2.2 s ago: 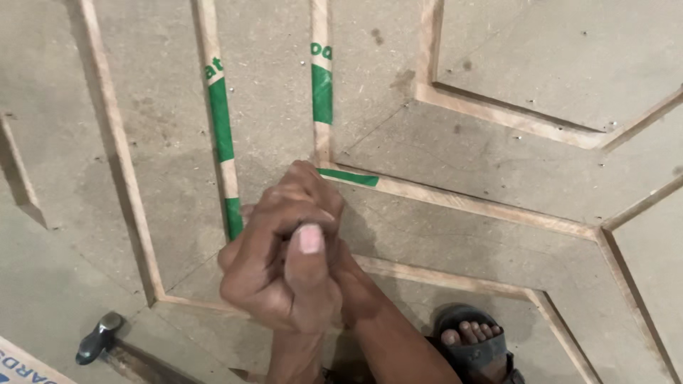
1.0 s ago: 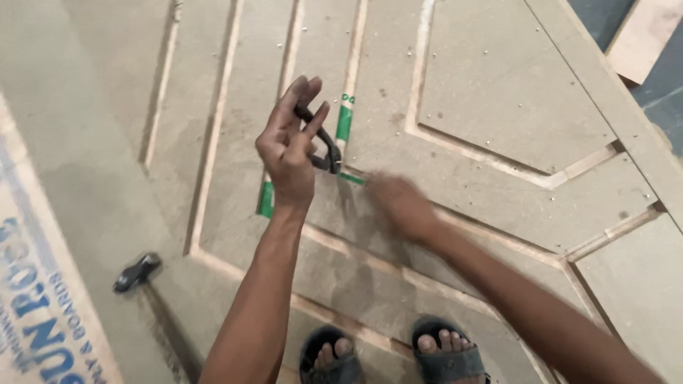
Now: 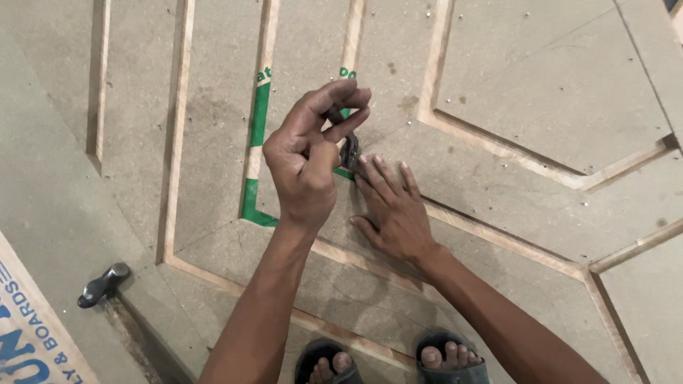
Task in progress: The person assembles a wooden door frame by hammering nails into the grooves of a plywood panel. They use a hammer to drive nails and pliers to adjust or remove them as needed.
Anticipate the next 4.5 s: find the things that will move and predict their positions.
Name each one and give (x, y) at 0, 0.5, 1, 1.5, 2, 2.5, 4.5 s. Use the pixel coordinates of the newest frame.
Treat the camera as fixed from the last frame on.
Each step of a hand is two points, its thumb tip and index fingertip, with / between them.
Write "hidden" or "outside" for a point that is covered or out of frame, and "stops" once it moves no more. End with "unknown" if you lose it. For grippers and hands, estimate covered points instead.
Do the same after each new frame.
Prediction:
ball-peen hammer with wooden handle: (137, 336) (137, 336) (137, 336) (137, 336) (137, 336) hidden (161, 270)
black steel pincer pliers: (343, 137) (343, 136) (370, 142) (324, 126) (384, 85) (378, 90) (536, 155)
left hand: (328, 136)/(347, 85) (326, 134)/(351, 97) (395, 147)/(406, 102) (357, 86)/(363, 101) (407, 97)/(447, 27) (403, 94)/(446, 23) (201, 271)/(190, 264)
right hand: (351, 220)/(359, 172) (358, 216)/(361, 169) (327, 183)/(321, 164) (324, 125)/(320, 135) (368, 92)/(405, 55) (356, 91)/(414, 48) (563, 171)/(578, 147)

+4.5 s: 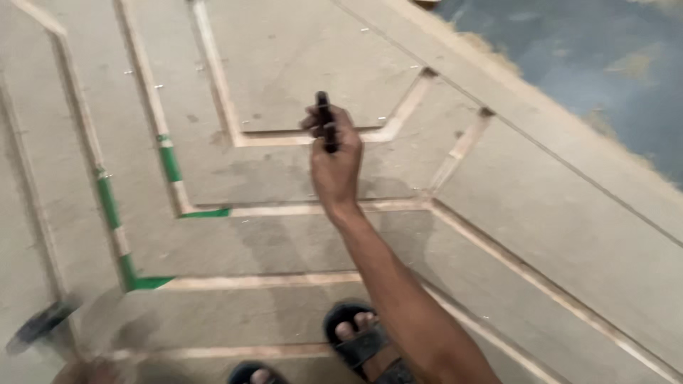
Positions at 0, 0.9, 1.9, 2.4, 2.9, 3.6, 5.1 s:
ball-peen hammer with wooden handle: (66, 352) (191, 255) (191, 255) (199, 243) (293, 331) (314, 308) (303, 357)
black steel pincer pliers: (327, 126) (270, 150) (291, 181) (306, 178) stops
left hand: (105, 338)/(94, 336) (257, 134)/(265, 133) (319, 204)/(315, 165) (182, 291)/(161, 276) (240, 337)/(241, 306) (296, 320)/(305, 298) (281, 372)/(295, 338)
right hand: (316, 131)/(307, 111) (356, 269)/(346, 218) (422, 339)/(430, 326) (431, 308)/(430, 298) (422, 293)/(430, 285) (461, 275)/(467, 274) (441, 280)/(452, 280)

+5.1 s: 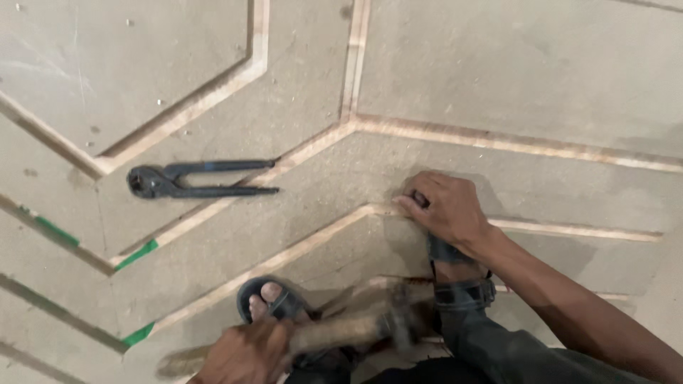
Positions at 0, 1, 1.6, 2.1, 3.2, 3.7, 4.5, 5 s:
ball-peen hammer with wooden handle: (304, 337) (321, 355) (157, 238) (99, 224) stops
black steel pincer pliers: (197, 179) (197, 179) (197, 179) (197, 179) (197, 179) (197, 179) (203, 179) outside
left hand: (291, 360)/(289, 326) (292, 361)/(294, 331) (175, 269)/(151, 262) (307, 225)/(297, 185) (348, 214)/(356, 163) (295, 232)/(297, 173) (246, 185)/(244, 164) outside
right hand: (399, 202)/(412, 194) (395, 212)/(397, 201) (399, 216)/(388, 209) (403, 190)/(404, 145) (410, 214)/(412, 163) (417, 213)/(419, 148) (368, 298)/(348, 273) (364, 299)/(328, 267)

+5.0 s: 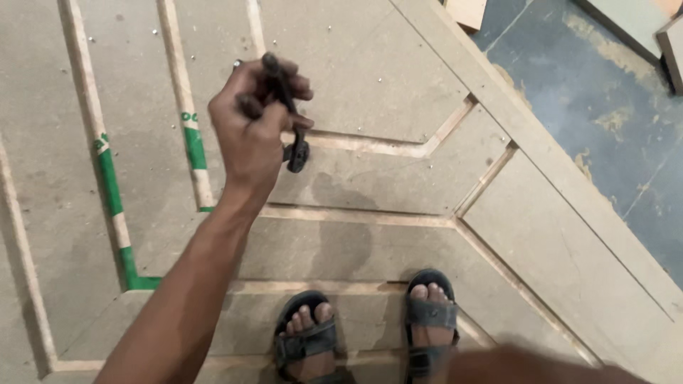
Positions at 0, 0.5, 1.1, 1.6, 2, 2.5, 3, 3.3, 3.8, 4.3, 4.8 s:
black steel pincer pliers: (283, 115) (350, 123) (367, 146) (348, 149) (336, 150) (366, 160) (350, 202) (361, 197) (366, 200) (367, 210) (371, 201)
left hand: (278, 104)/(293, 70) (357, 138)/(351, 82) (369, 152)/(381, 116) unknown
right hand: (454, 351)/(432, 312) (423, 249)/(408, 214) (377, 196)/(378, 150) (351, 156)/(347, 147) (354, 133)/(334, 136) (337, 166)/(329, 156) (306, 221)/(342, 165) (318, 211)/(356, 165) (323, 215)/(360, 174) (340, 210)/(349, 212) (354, 196)/(355, 191)

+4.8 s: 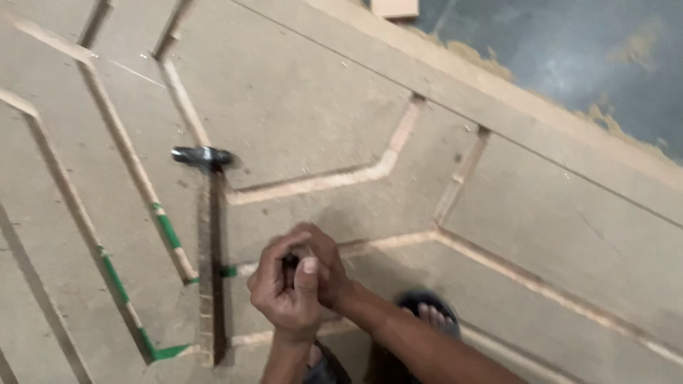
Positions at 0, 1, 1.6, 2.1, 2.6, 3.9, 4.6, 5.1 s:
black steel pincer pliers: (292, 265) (406, 167) (407, 177) (405, 187) (407, 216) (451, 220) (453, 230) (448, 234)
left hand: (307, 251)/(301, 235) (393, 189)/(395, 116) (410, 190)/(405, 147) (409, 156)/(401, 158) (402, 219)/(406, 190) (466, 221)/(458, 188) (459, 196)/(461, 204) (469, 228)/(478, 205)
right hand: (279, 261)/(286, 253) (359, 174)/(380, 146) (368, 179)/(387, 167) (375, 177)/(379, 182) (379, 213)/(387, 208) (420, 214)/(422, 207) (427, 207)/(423, 213) (419, 217)/(427, 215)

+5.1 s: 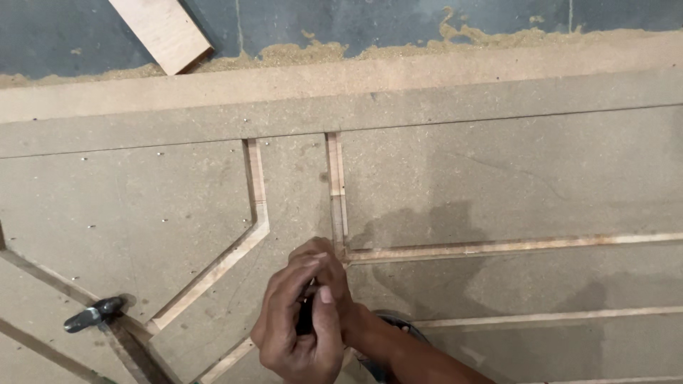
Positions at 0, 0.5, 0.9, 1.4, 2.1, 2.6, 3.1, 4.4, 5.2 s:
black steel pincer pliers: (307, 301) (273, 216) (282, 128) (286, 134) (271, 145) (224, 121) (219, 135) (207, 159) (190, 240)
left hand: (313, 295)/(310, 267) (253, 233)/(231, 173) (263, 146)/(259, 71) (263, 136)/(254, 76) (246, 112)/(261, 93) (202, 126)/(166, 55) (198, 151)/(166, 68) (181, 177)/(142, 121) (179, 268)/(132, 208)
right hand: (283, 286)/(292, 277) (227, 221)/(238, 173) (241, 144)/(267, 87) (248, 135)/(259, 99) (253, 123)/(256, 119) (188, 135)/(194, 112) (193, 150)/(190, 100) (167, 171)/(180, 168) (159, 266)/(159, 215)

